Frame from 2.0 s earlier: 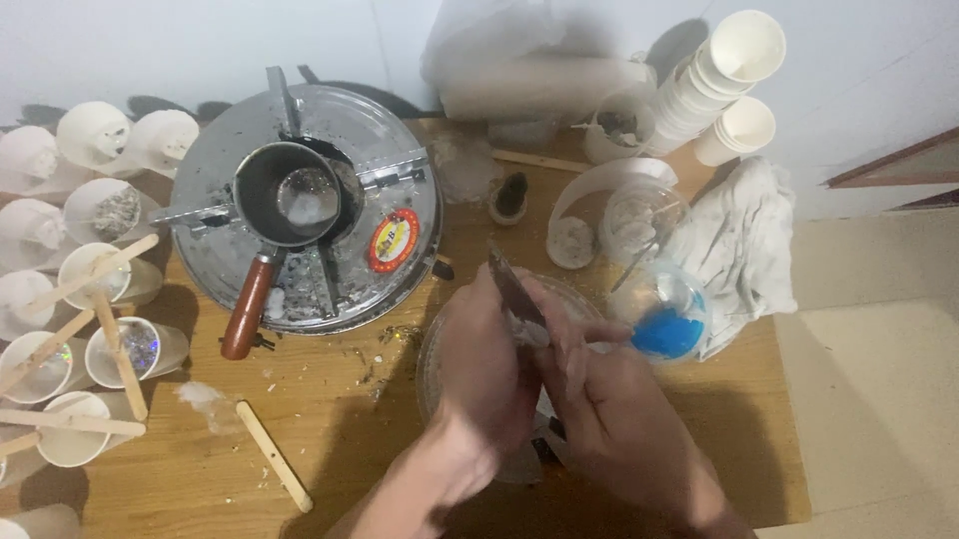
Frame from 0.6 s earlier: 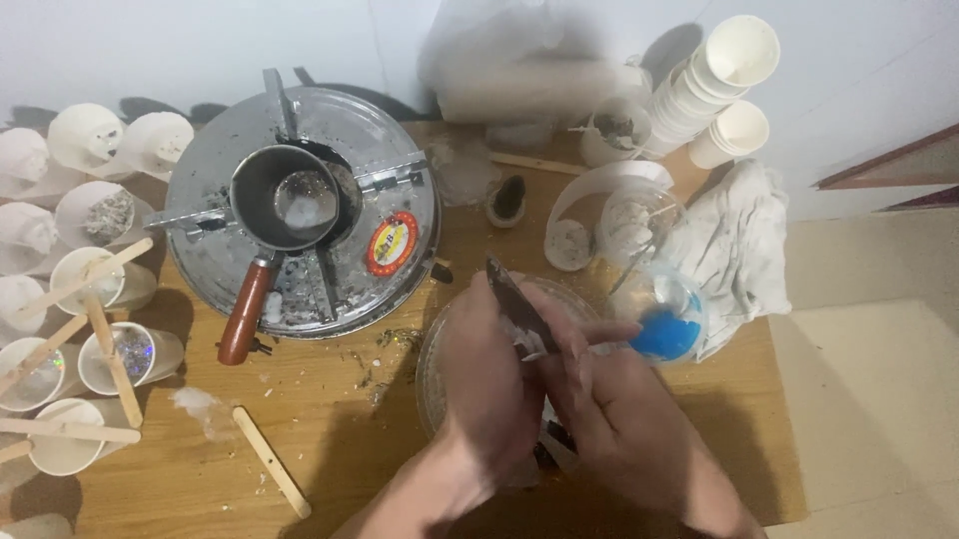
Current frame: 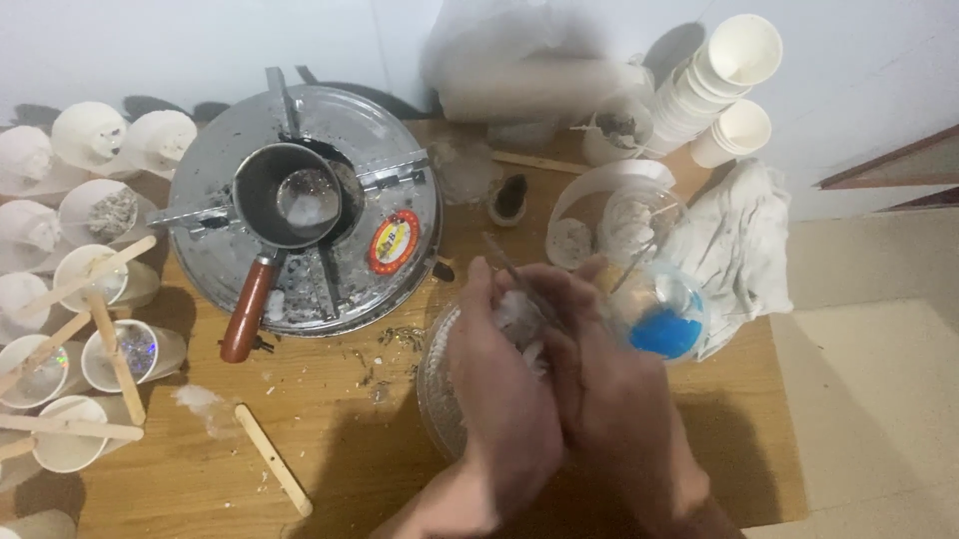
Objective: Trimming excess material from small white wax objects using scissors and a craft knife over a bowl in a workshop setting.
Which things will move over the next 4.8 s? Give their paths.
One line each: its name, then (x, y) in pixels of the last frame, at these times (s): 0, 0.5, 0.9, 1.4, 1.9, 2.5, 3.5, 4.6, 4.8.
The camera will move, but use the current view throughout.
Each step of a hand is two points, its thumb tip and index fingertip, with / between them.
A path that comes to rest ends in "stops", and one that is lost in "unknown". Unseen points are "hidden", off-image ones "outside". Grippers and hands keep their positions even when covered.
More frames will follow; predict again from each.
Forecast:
yellow-handled knife: (547, 307) (523, 312) (561, 291) (539, 304) (551, 315) (584, 317) (571, 327) (595, 357) (607, 368)
small white wax piece with wick: (518, 320) (508, 333) (523, 312) (518, 326) (517, 335) (513, 344) (508, 358) (538, 383) (523, 380)
left hand: (482, 268)/(561, 287) (499, 287)/(548, 324) (498, 259)/(544, 275) (499, 292)/(549, 309) (509, 266)/(566, 310) (510, 284)/(569, 300) (591, 335)/(577, 347) (614, 341)/(603, 381) (579, 329)/(595, 357)
right hand: (547, 338)/(527, 278) (543, 347)/(507, 340) (571, 324)/(543, 285) (551, 346)/(527, 302) (560, 344)/(520, 324) (612, 334)/(624, 426) (566, 387)/(601, 404) (649, 377)/(639, 331) (650, 384)/(635, 344)

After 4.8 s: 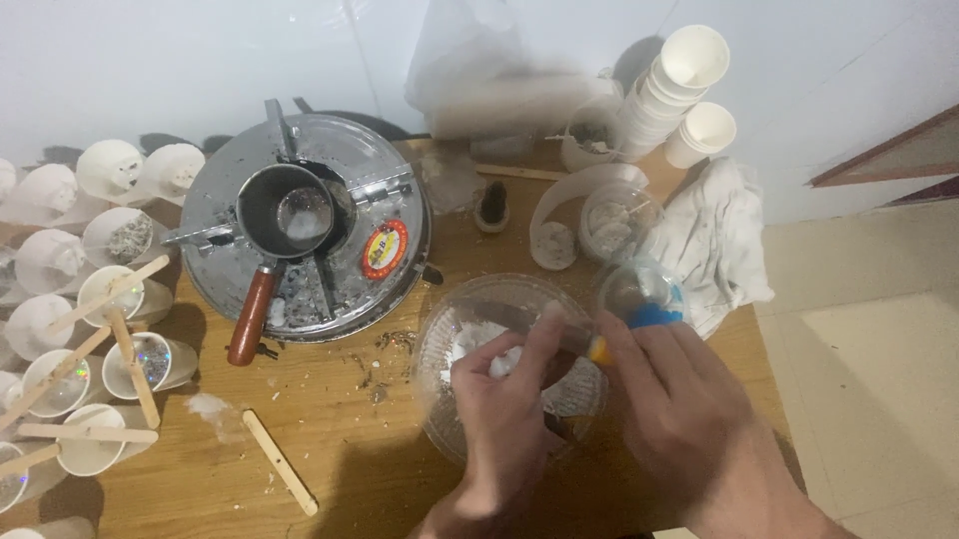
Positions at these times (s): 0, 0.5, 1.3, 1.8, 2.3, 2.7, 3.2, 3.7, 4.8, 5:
yellow-handled knife: (577, 341) (621, 356) (693, 374) (677, 247) (623, 217) stops
small white wax piece with wick: (505, 362) (499, 366) (479, 377) (479, 353) (481, 323) (493, 321) (509, 340) (579, 318) (582, 333) (573, 341)
left hand: (555, 312)/(571, 337) (553, 313)/(574, 328) (535, 319)/(549, 318) (431, 304)/(509, 292) (399, 286)/(507, 259) (406, 285)/(526, 250) (429, 322)/(547, 253) (428, 349)/(500, 238) (480, 315)/(519, 289) (513, 330)/(517, 334)
right hand: (620, 356)/(604, 321) (664, 388)/(660, 336) (726, 418)/(719, 363) (689, 288)/(710, 247) (635, 242)/(644, 214) (539, 354)/(549, 287) (503, 362)/(520, 316) (562, 359)/(570, 305) (559, 372)/(571, 305) (556, 372)/(568, 307)

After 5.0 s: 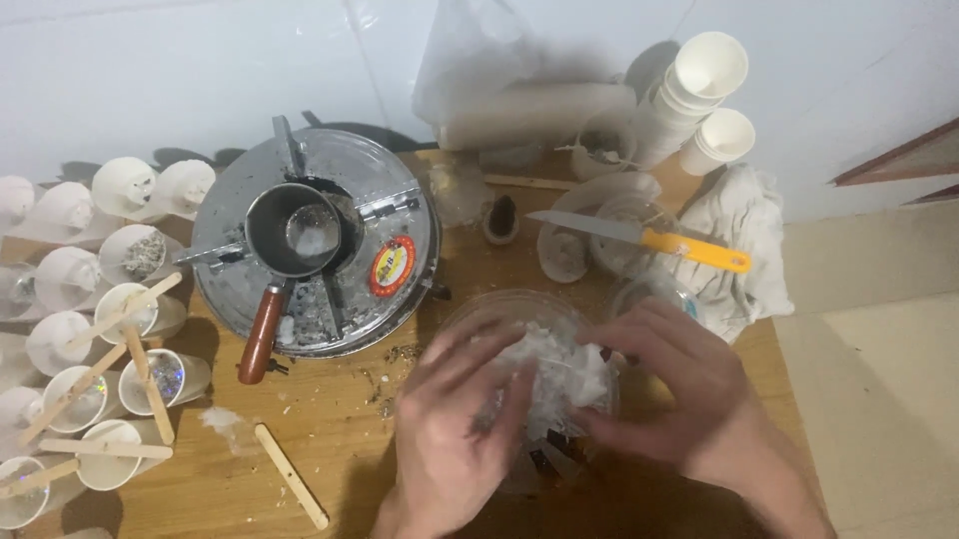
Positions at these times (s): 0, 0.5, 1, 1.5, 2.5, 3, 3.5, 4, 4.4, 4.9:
small white wax piece with wick: (584, 374) (556, 364) (531, 361) (507, 378) (520, 404) (521, 387) (483, 357) (499, 359) (502, 359) (506, 384)
scissors with orange and black handles: (550, 451) (550, 451) (550, 451) (550, 451) (610, 430) (648, 418) (591, 463) (574, 480) (579, 481) (585, 475)
left hand: (523, 365)/(526, 369) (552, 408)/(513, 317) (526, 385)/(500, 370) (494, 405)/(485, 371) (529, 425)/(513, 410) (518, 421)/(502, 395) (489, 386)/(479, 382) (497, 397)/(510, 381) (499, 407)/(507, 385) (480, 351)/(498, 373)
right hand: (567, 405)/(580, 340) (549, 392)/(566, 334) (529, 371)/(544, 344) (548, 498)/(568, 440) (636, 460)/(681, 444) (654, 468)/(706, 463) outside/(619, 505) outside/(624, 515) (561, 535)/(627, 516) (574, 536)/(637, 502)

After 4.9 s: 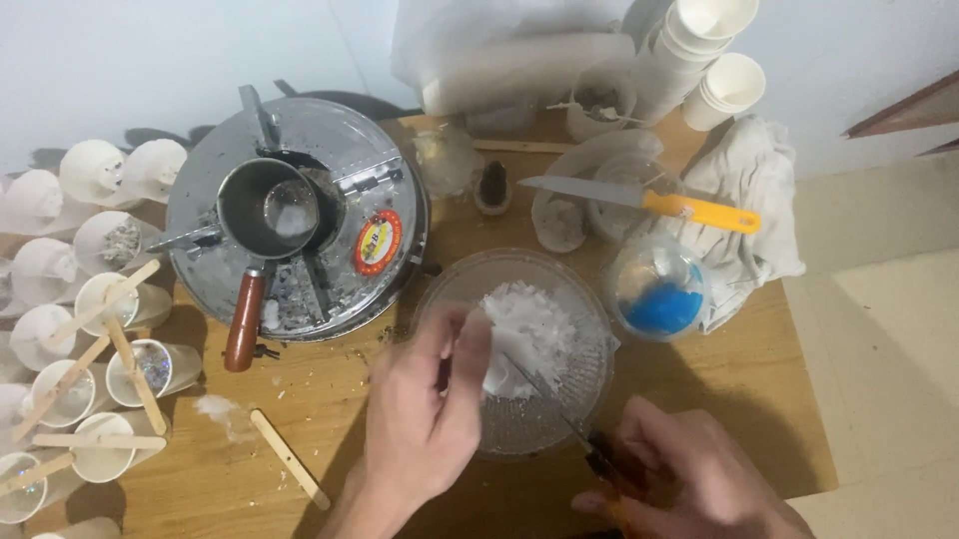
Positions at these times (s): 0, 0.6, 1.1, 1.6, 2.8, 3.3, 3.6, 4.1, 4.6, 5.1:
small white wax piece with wick: (502, 359) (497, 376) (490, 368) (490, 363) (485, 347) (496, 352) (498, 345) (509, 335) (505, 343) (491, 350)
scissors with orange and black handles: (590, 446) (559, 441) (557, 444) (549, 442) (540, 432) (545, 434) (550, 430) (551, 426) (552, 425) (545, 436)
left hand: (473, 327)/(494, 349) (467, 359)/(481, 397) (459, 349)/(467, 398) (453, 345)/(470, 388) (457, 330)/(481, 363) (471, 332)/(477, 373) (466, 330)/(480, 368) (482, 319)/(481, 362) (477, 321)/(470, 364) (468, 328)/(474, 365)
right hand: (580, 506)/(643, 471) (529, 516)/(598, 465) (544, 495)/(613, 472) (527, 523)/(605, 475) (505, 490)/(561, 453) (524, 476)/(575, 465) (514, 476)/(561, 448) (540, 464)/(567, 452) (540, 463)/(581, 465) (508, 480)/(554, 471)

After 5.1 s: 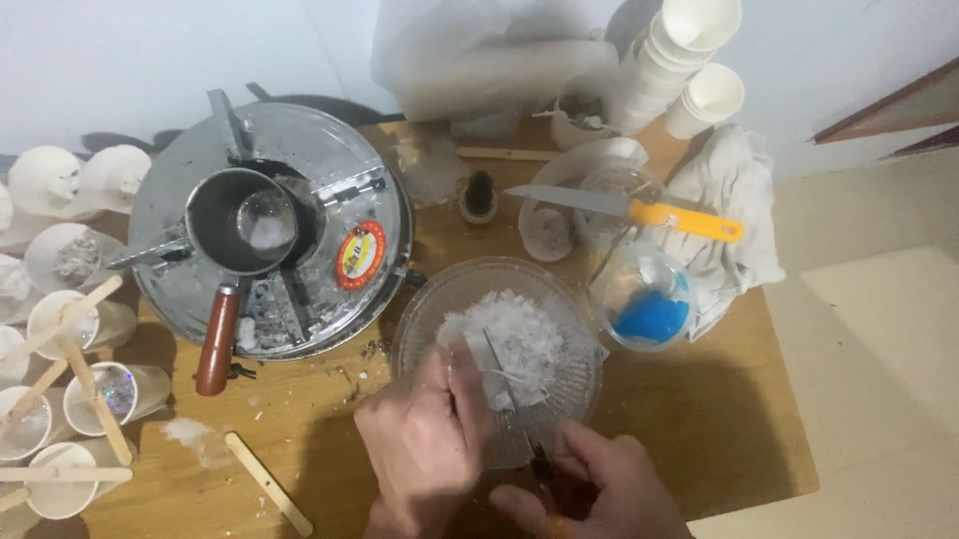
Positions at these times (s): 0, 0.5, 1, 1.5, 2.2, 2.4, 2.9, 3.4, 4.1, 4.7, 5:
small white wax piece with wick: (481, 370) (477, 362) (483, 357) (486, 362) (495, 360) (502, 366) (504, 369) (501, 361) (488, 367) (478, 350) (482, 366)
scissors with orange and black handles: (536, 455) (536, 454) (535, 450) (540, 455) (544, 455) (549, 453) (558, 453) (552, 447) (543, 455) (544, 464) (538, 472)
left hand: (457, 348)/(464, 386) (444, 345)/(455, 402) (457, 336)/(452, 374) (459, 349)/(468, 412) (464, 341)/(479, 404) (478, 349)/(485, 397) (480, 348)/(496, 386) (479, 341)/(479, 390) (461, 351)/(465, 400) (451, 338)/(461, 406) (443, 354)/(452, 413)
right hand: (500, 502)/(546, 491) (502, 506)/(519, 461) (501, 482)/(578, 493) (502, 512)/(552, 492) (510, 511)/(528, 470) (506, 513)/(569, 488) (533, 473)/(592, 490) (541, 469)/(587, 487) (516, 481)/(569, 497) (510, 512)/(573, 504) (518, 521)/(550, 511)

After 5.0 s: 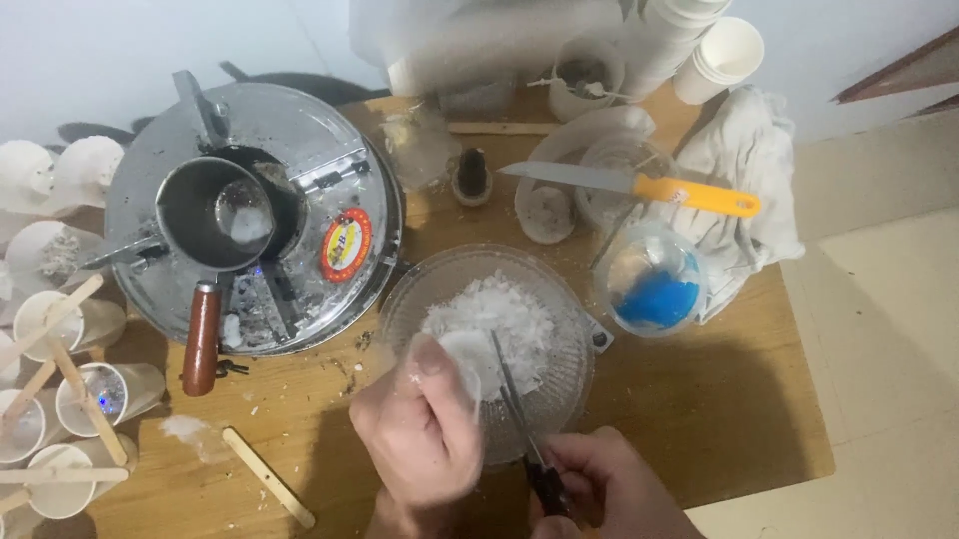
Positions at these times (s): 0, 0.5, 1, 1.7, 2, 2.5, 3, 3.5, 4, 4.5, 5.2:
scissors with orange and black handles: (536, 464) (533, 448) (536, 450) (537, 449) (538, 450) (534, 449) (540, 453) (541, 448) (542, 461) (546, 455) (548, 448)
left hand: (423, 354)/(439, 413) (439, 352)/(444, 391) (430, 352)/(445, 413) (427, 361)/(443, 414) (436, 354)/(451, 398) (421, 352)/(433, 429) (440, 343)/(453, 379) (431, 348)/(461, 424) (431, 359)/(451, 441) (430, 343)/(469, 423) (436, 352)/(464, 406)
right hand: (515, 516)/(549, 503) (489, 521)/(565, 499) (495, 514)/(590, 500) (491, 534)/(582, 499) (515, 475)/(572, 494) (488, 530)/(583, 501) (503, 492)/(584, 499) (497, 519)/(597, 497) (493, 537)/(590, 509) (497, 520)/(578, 508) (505, 509)/(590, 491)

